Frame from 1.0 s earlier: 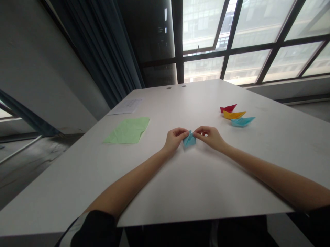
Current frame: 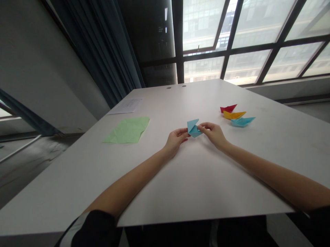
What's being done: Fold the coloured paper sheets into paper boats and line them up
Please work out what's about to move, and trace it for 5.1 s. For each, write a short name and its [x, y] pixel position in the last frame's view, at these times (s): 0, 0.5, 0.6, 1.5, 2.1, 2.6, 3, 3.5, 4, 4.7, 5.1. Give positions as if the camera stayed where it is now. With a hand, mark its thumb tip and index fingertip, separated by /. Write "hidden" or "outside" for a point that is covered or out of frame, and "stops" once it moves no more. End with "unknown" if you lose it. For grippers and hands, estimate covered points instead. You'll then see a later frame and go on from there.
light blue paper boat: [194, 129] [193, 130] [193, 130] [191, 133] [193, 140] [193, 137] [192, 135] [194, 140] [196, 135] [189, 130] [189, 136]
left hand: [190, 133]/[190, 130] [191, 133]/[188, 129] [191, 134]/[188, 129] [191, 135]/[187, 130] [194, 139]/[187, 131] [193, 136]/[190, 137] [192, 134]/[189, 137] [193, 137]/[191, 139] [194, 137]/[191, 141] [191, 134]/[188, 135] [183, 132]/[183, 130]
right hand: [198, 126]/[198, 128] [196, 129]/[196, 130] [196, 129]/[195, 130] [193, 132]/[193, 134] [193, 133]/[192, 131] [192, 135]/[192, 133] [192, 137]/[192, 137] [195, 130]/[194, 132] [201, 123]/[199, 128] [192, 135]/[195, 131] [198, 137]/[195, 137]

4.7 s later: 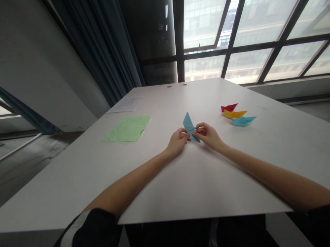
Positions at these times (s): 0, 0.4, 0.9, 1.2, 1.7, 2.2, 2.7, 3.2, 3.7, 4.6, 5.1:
light blue paper boat: [190, 129] [190, 135] [192, 137] [193, 138] [194, 139] [194, 138] [222, 125] [249, 129] [248, 129] [254, 130] [254, 130]
left hand: [192, 133]/[189, 134] [184, 130]/[184, 129] [188, 137]/[189, 137] [190, 140]/[190, 137] [193, 140]/[190, 136] [195, 142]/[189, 132] [193, 148]/[186, 133] unknown
right hand: [193, 134]/[196, 130] [199, 136]/[196, 136] [198, 138]/[195, 136] [196, 141]/[192, 136] [196, 141]/[195, 138] [195, 137]/[194, 137] [224, 124]/[223, 123] [252, 129]/[250, 129] [251, 127]/[249, 125] [200, 146]/[193, 131] unknown

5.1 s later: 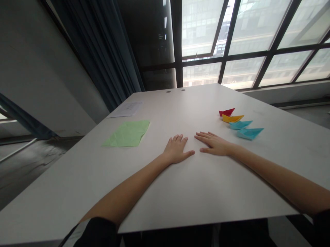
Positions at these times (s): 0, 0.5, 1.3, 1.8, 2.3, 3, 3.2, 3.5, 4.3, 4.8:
green paper sheet: [129, 133] [129, 133] [133, 133] [170, 143] [189, 142] [192, 139] [192, 139] [192, 138] [195, 143] [193, 145]
left hand: [195, 152]/[188, 138] [195, 152]/[188, 138] [153, 135]/[147, 137] [181, 149]/[186, 141] [188, 147]/[189, 140] [173, 138]/[173, 133] [173, 138]/[174, 133] [173, 137]/[174, 135] [180, 140]/[182, 139] [190, 151]/[189, 138]

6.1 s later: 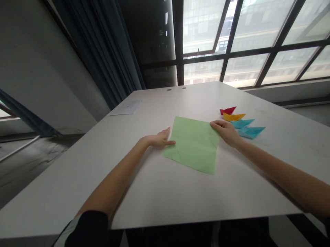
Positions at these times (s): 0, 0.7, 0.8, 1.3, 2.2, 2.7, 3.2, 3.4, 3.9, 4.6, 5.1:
left hand: [176, 144]/[173, 129] [172, 147]/[172, 133] [172, 141]/[169, 133] [176, 139]/[170, 132] [173, 135]/[173, 128] [173, 133]/[175, 130] [170, 136]/[175, 138] [175, 137]/[178, 138] [190, 149]/[188, 136] [183, 157]/[181, 136] [183, 141]/[181, 145]
right hand: [210, 125]/[208, 126] [208, 142]/[198, 140] [207, 143]/[199, 141] [202, 140]/[201, 138] [207, 135]/[207, 130] [208, 133]/[210, 120] [215, 134]/[206, 135] [215, 135]/[205, 138] [199, 147]/[193, 135] [207, 153]/[197, 135] [207, 153]/[197, 138]

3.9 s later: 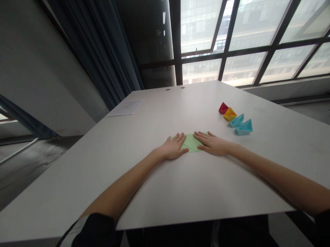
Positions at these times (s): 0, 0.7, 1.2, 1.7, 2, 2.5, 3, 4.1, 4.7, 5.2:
left hand: [189, 150]/[187, 136] [182, 157]/[179, 137] [181, 142]/[180, 145] [179, 131]/[176, 134] [176, 139]/[178, 133] [175, 138]/[176, 135] [170, 140]/[172, 135] [165, 136]/[168, 135] [175, 137]/[175, 136] [188, 145]/[185, 136]
right hand: [198, 148]/[192, 135] [205, 153]/[196, 135] [205, 153]/[196, 138] [209, 128]/[208, 126] [208, 127]/[209, 127] [208, 136]/[208, 135] [210, 132]/[210, 132] [211, 132]/[209, 133] [208, 135]/[203, 136] [194, 148]/[190, 135]

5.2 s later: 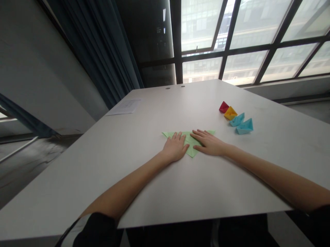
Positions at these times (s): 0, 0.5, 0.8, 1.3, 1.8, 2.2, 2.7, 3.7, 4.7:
green paper sheet: [190, 142] [191, 142] [191, 142] [189, 144] [189, 144] [187, 143] [194, 136] [190, 138] [191, 138]
left hand: [189, 145]/[185, 136] [186, 146]/[172, 132] [186, 147]/[172, 132] [184, 148]/[173, 132] [183, 148]/[174, 132] [175, 127]/[173, 129] [180, 135]/[176, 132] [176, 138]/[172, 133] [170, 135]/[171, 131]
right hand: [194, 147]/[190, 134] [202, 149]/[197, 131] [205, 146]/[199, 131] [203, 151]/[197, 143] [202, 148]/[198, 145] [202, 139]/[201, 140] [208, 124]/[207, 127] [205, 137]/[202, 137] [207, 136]/[207, 130]

